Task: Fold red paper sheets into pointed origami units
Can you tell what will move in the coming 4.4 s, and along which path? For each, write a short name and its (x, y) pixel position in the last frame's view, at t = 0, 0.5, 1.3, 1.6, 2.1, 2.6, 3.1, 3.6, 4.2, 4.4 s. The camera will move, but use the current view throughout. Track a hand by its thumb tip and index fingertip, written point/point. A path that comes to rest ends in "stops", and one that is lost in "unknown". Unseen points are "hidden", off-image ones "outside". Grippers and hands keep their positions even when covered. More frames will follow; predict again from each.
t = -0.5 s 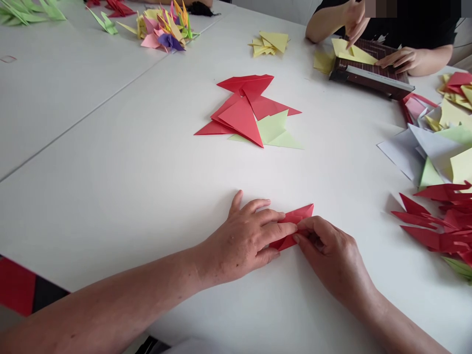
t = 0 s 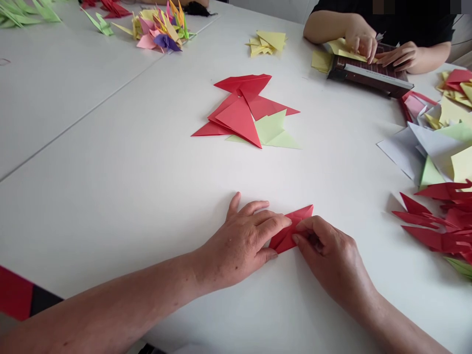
red folded origami paper: (291, 228) (291, 227) (291, 227) (290, 228) (292, 229) (294, 234) (294, 232) (293, 235) (294, 238) (295, 239)
left hand: (270, 247)/(289, 226) (272, 276)/(295, 250) (272, 295)/(297, 248) (272, 293)/(294, 248) (271, 293)/(292, 247) (272, 317)/(283, 242) (262, 305)/(285, 257) (255, 302)/(275, 267) (291, 295)/(303, 239) (287, 302)/(304, 240)
right hand: (305, 236)/(301, 242) (308, 236)/(304, 244) (306, 235)/(302, 244) (310, 233)/(305, 244) (297, 278)/(287, 251) (289, 266)/(282, 237) (286, 268)/(280, 242) (286, 269)/(281, 243) (288, 276)/(279, 254) (272, 307)/(269, 269)

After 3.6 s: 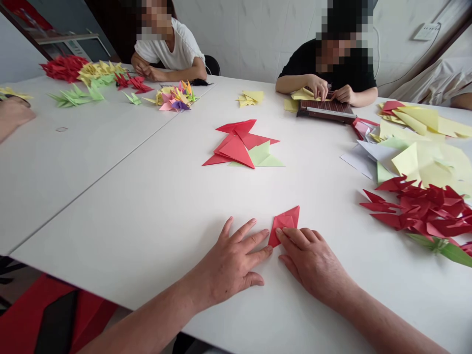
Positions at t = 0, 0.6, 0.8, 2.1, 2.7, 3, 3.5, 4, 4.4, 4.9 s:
red folded origami paper: (284, 225) (284, 226) (285, 226) (279, 236) (278, 238) stops
left hand: (262, 279)/(274, 251) (286, 264)/(291, 225) (285, 271)/(291, 225) (273, 230)/(275, 227) (265, 227)/(271, 237) (262, 227)/(263, 239) (257, 231)/(262, 245) (258, 236)/(261, 250) (248, 258)/(279, 247) (250, 267)/(278, 251)
right hand: (283, 253)/(277, 234) (285, 258)/(276, 243) (276, 285)/(270, 255) (288, 236)/(286, 227) (290, 233)/(290, 238) (291, 231)/(288, 240) (294, 233)/(291, 244) (297, 243)/(293, 256) (299, 255)/(284, 251) (295, 268)/(277, 242)

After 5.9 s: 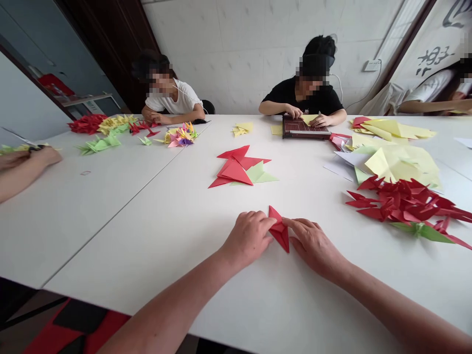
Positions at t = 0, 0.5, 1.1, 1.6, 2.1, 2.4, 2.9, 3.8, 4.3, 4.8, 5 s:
left hand: (269, 237)/(277, 229) (271, 214)/(278, 220) (271, 211)/(280, 209) (271, 213)/(281, 210) (274, 220)/(279, 224) (279, 224)/(282, 222) (274, 229)/(272, 227) (271, 221)/(273, 226) (281, 218)/(272, 225) (283, 215)/(286, 212) (282, 211)/(287, 215)
right hand: (294, 235)/(280, 222) (287, 225)/(283, 225) (284, 227)/(284, 228) (298, 228)/(283, 224) (296, 226)/(289, 229) (296, 226)/(289, 229) (295, 225)/(288, 229) (296, 224)/(290, 225) (293, 220)/(292, 225) stops

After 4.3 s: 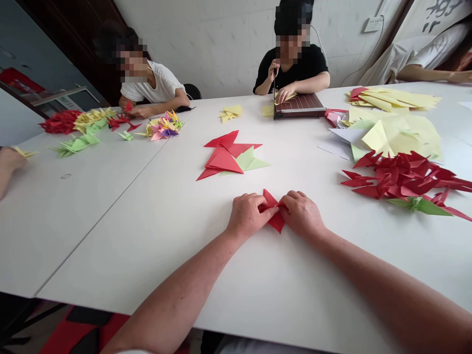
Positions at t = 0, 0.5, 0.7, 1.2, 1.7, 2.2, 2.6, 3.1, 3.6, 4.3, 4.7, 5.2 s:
left hand: (272, 206)/(263, 214) (273, 203)/(276, 200) (272, 199)/(277, 203) (263, 208)/(269, 211) (262, 209)/(269, 212) (266, 206)/(261, 212) (269, 209)/(263, 213) (268, 209)/(265, 213) (267, 209)/(266, 212) (267, 211)/(266, 212) (264, 210)/(267, 212) (267, 202)/(265, 206)
right hand: (285, 206)/(284, 212) (284, 206)/(283, 212) (283, 206)/(283, 211) (283, 207)/(284, 212) (283, 207)/(280, 211) (282, 207)/(284, 211) (288, 213)/(289, 217) (290, 218)/(286, 207) (291, 229)/(280, 215) (288, 235)/(275, 215) (287, 235)/(273, 219) (290, 237)/(273, 223)

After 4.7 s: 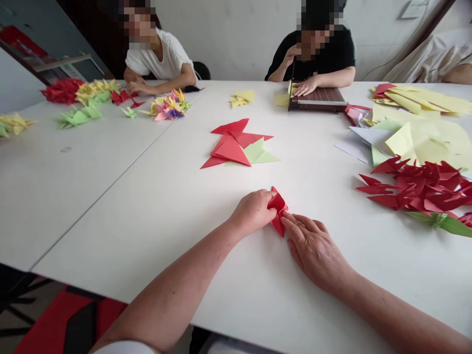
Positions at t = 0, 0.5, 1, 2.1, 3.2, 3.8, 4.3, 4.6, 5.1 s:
left hand: (271, 209)/(274, 211) (274, 201)/(273, 205) (284, 210)/(287, 204) (279, 207)/(275, 208) (277, 205)/(275, 209) (277, 201)/(272, 208) (270, 208)/(284, 209) (270, 208)/(284, 209) (278, 202)/(277, 210)
right hand: (294, 239)/(280, 220) (296, 241)/(280, 224) (297, 240)/(282, 230) (303, 230)/(288, 223) (301, 235)/(288, 230) (301, 237)/(287, 229) (300, 234)/(283, 224) (289, 234)/(283, 223) (284, 239)/(282, 221)

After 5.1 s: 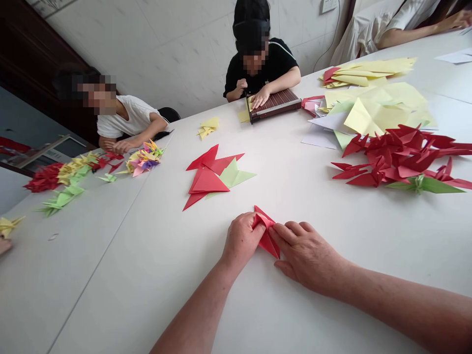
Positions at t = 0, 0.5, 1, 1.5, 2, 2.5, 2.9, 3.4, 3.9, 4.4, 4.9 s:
left hand: (261, 222)/(263, 231) (262, 214)/(257, 230) (261, 213)/(252, 230) (265, 219)/(260, 231) (262, 212)/(253, 229) (266, 225)/(270, 229) (265, 223)/(265, 228) (264, 222)/(264, 228) (266, 224)/(267, 229) (262, 212)/(254, 229) (258, 233)/(260, 232)
right hand: (278, 260)/(271, 240) (278, 261)/(271, 240) (277, 260)/(272, 239) (276, 261)/(270, 238) (277, 260)/(273, 240) (278, 259)/(277, 237) (279, 261)/(280, 247) (284, 269)/(291, 274) (288, 239)/(279, 242) (293, 245)/(286, 253) (289, 244)/(276, 243)

